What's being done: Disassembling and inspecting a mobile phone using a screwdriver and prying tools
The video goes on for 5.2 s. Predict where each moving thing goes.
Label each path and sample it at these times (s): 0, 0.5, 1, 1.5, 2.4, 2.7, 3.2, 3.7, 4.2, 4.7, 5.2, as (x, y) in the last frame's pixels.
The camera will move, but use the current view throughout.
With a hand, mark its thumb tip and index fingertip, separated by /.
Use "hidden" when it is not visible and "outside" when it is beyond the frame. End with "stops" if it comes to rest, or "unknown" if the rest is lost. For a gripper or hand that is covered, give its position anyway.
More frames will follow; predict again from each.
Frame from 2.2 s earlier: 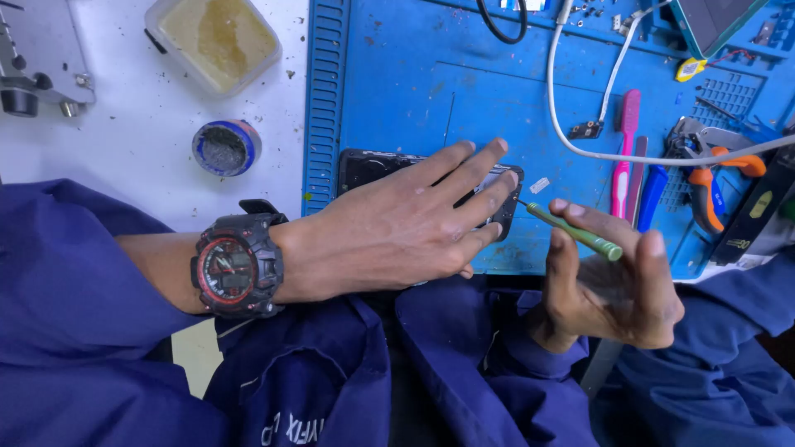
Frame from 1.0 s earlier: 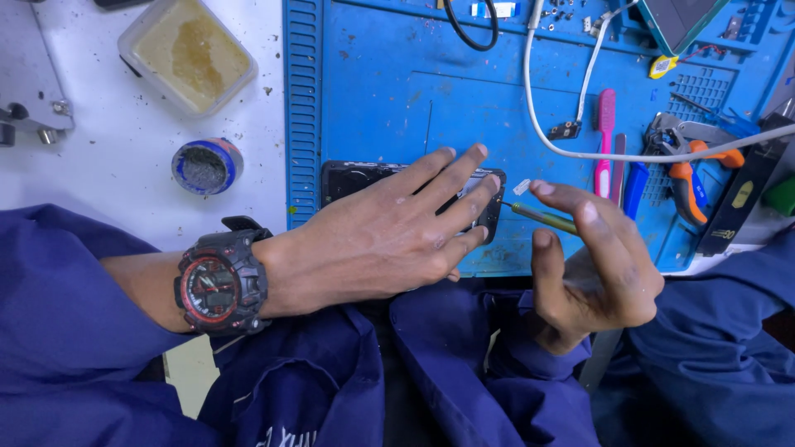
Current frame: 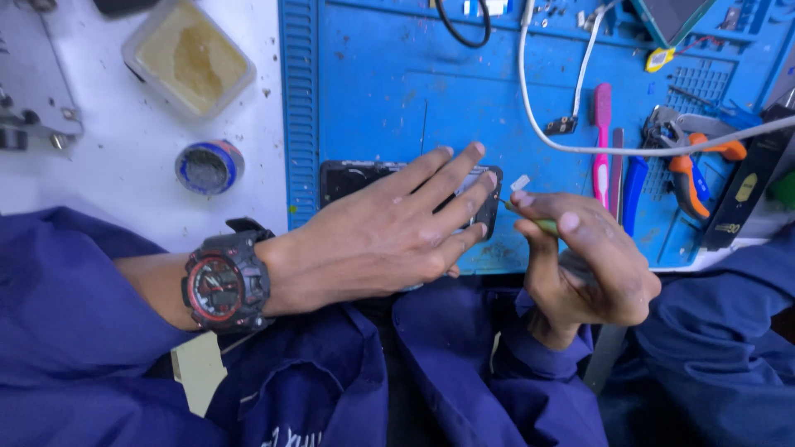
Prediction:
green precision screwdriver: (547, 225) (544, 227) (574, 237) (601, 246) (601, 261) (598, 268) (605, 274) (590, 257) (562, 208) (377, 43) (373, 45)
left hand: (468, 246)/(484, 211) (463, 252)/(489, 222) (477, 270)/(502, 225) (507, 249)/(513, 196) (527, 226)/(521, 206) (532, 193)/(525, 199) (530, 195)/(515, 202) (522, 205)/(514, 192) outside/(313, 8) outside/(324, 8) outside/(326, 9)
right hand: (527, 218)/(572, 225) (551, 200)/(555, 216) (532, 208)/(555, 219) (583, 249)/(651, 229) (570, 274)/(637, 244) (571, 274)/(635, 251) (574, 276)/(638, 260) (593, 250)/(638, 235) (562, 215)/(571, 217) (411, 113)/(366, 58) (416, 121)/(361, 58)

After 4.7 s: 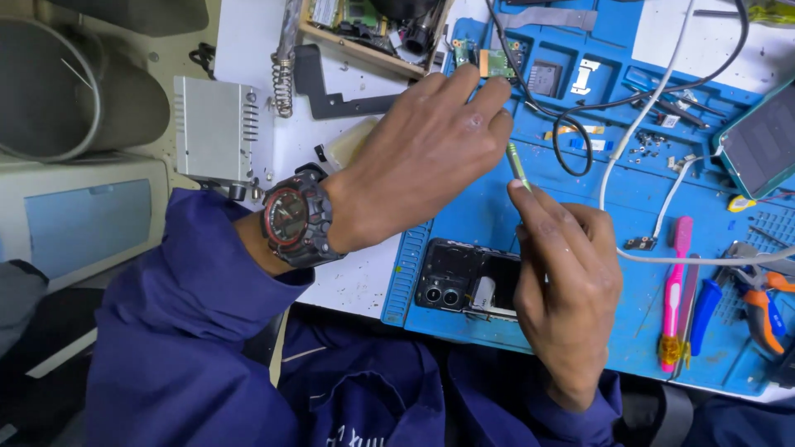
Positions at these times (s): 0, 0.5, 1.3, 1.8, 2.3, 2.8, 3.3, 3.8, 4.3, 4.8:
green precision screwdriver: (522, 178) (517, 177) (565, 192) (610, 234) (611, 234) (626, 251) (647, 281) (641, 278) (638, 282) (675, 334)
left hand: (472, 121)/(478, 139) (468, 126)/(479, 139) (459, 111)/(486, 127) (532, 189)/(524, 150) (539, 180)/(536, 165) (534, 177)/(530, 171) (547, 211)/(539, 209) (544, 217)/(543, 214) (542, 223)/(542, 223) (553, 250)/(559, 253)
right hand: (536, 230)/(513, 189) (537, 235)/(508, 187) (586, 239)/(584, 201) (640, 284)/(638, 239) (648, 282)/(636, 241) (629, 282)/(657, 262) (678, 316)/(696, 287) (670, 312)/(691, 285) (639, 291)/(719, 289) (659, 309)/(771, 348)

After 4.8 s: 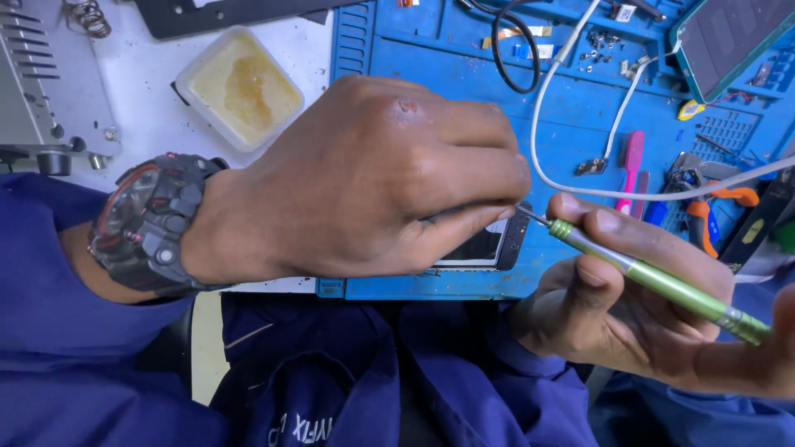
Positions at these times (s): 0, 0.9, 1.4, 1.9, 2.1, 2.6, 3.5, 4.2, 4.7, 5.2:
green precision screwdriver: (641, 273) (599, 311) (579, 286) (570, 281) (569, 283) (571, 280) (567, 277) (566, 277) (566, 278) (576, 282)
left hand: (500, 191)/(508, 196) (500, 271)/(507, 239) (496, 265)/(512, 227) (492, 264)/(512, 223) (493, 263)/(513, 222) (491, 258)/(511, 212) (487, 257)/(508, 210) (486, 254)/(514, 210) (488, 257)/(512, 208) (485, 250)/(508, 207)
right hand: (624, 247)/(747, 278) (581, 287)/(588, 285) (556, 277)/(631, 328) (546, 271)/(617, 326) (545, 274)/(615, 327) (575, 284)/(628, 323) (550, 284)/(624, 322) (554, 284)/(626, 320) (553, 287)/(621, 322) (569, 273)/(632, 291)

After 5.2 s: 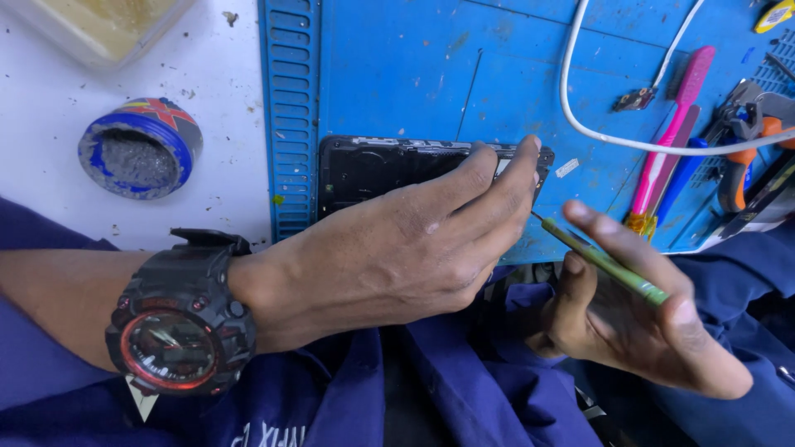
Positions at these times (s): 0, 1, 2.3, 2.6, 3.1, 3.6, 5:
green precision screwdriver: (600, 258) (602, 265) (584, 270) (673, 254) (669, 211) (660, 210) (643, 228)
left hand: (495, 227)/(527, 167) (499, 233)/(529, 173) (506, 241)/(526, 182) (511, 258)/(538, 198) (517, 252)/(537, 193) (514, 244)/(538, 190) unknown
right hand: (588, 245)/(677, 276) (579, 252)/(687, 330) (413, 169)/(453, 205) (629, 235)/(791, 321) (636, 192)/(785, 262) (626, 192)/(769, 262) (632, 210)/(627, 218)

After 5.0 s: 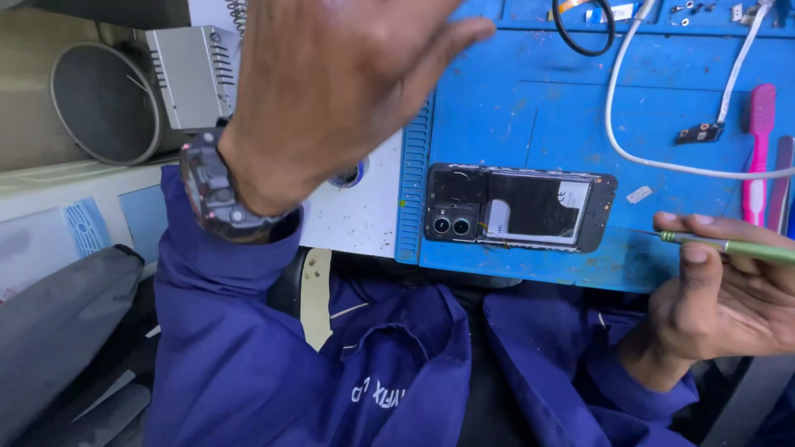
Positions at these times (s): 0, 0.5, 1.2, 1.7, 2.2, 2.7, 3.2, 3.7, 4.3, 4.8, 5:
green precision screwdriver: (727, 247) (716, 250) (555, 47) (512, 41) (515, 43) (485, 42) (483, 39) (505, 44) (507, 50) (584, 235) (714, 277)
right hand: (708, 228)/(709, 239) (709, 245)/(705, 244) (597, 78)/(561, 81) (571, 97)/(510, 49) (567, 91)/(514, 47) (536, 87)/(484, 53) (529, 80)/(480, 48) (563, 95)/(508, 59) (575, 111)/(510, 69) (649, 260)/(612, 243) (757, 305)/(733, 286)

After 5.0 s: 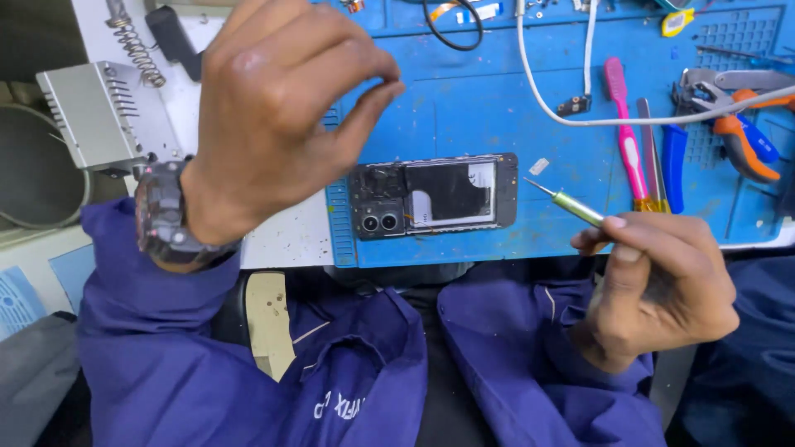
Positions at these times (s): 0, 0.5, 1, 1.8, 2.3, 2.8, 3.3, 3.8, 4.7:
green precision screwdriver: (594, 219) (639, 302) (609, 289) (590, 273) (584, 275) (601, 282) (609, 275) (618, 272) (590, 267)
left hand: (405, 74)/(380, 83) (536, 242)/(533, 236) (521, 227)/(519, 220) (512, 225)/(508, 221) (510, 226)/(506, 228) (517, 235)/(509, 230) (513, 232)/(520, 205) (511, 237)/(505, 220) (501, 241)/(493, 239)
right hand: (627, 234)/(611, 224) (624, 304)/(650, 301) (599, 292)/(578, 256) (574, 277)/(564, 242) (588, 299)/(558, 254) (582, 268)/(592, 265) (591, 262)/(628, 260) (615, 259)/(719, 287) (579, 263)/(663, 284)

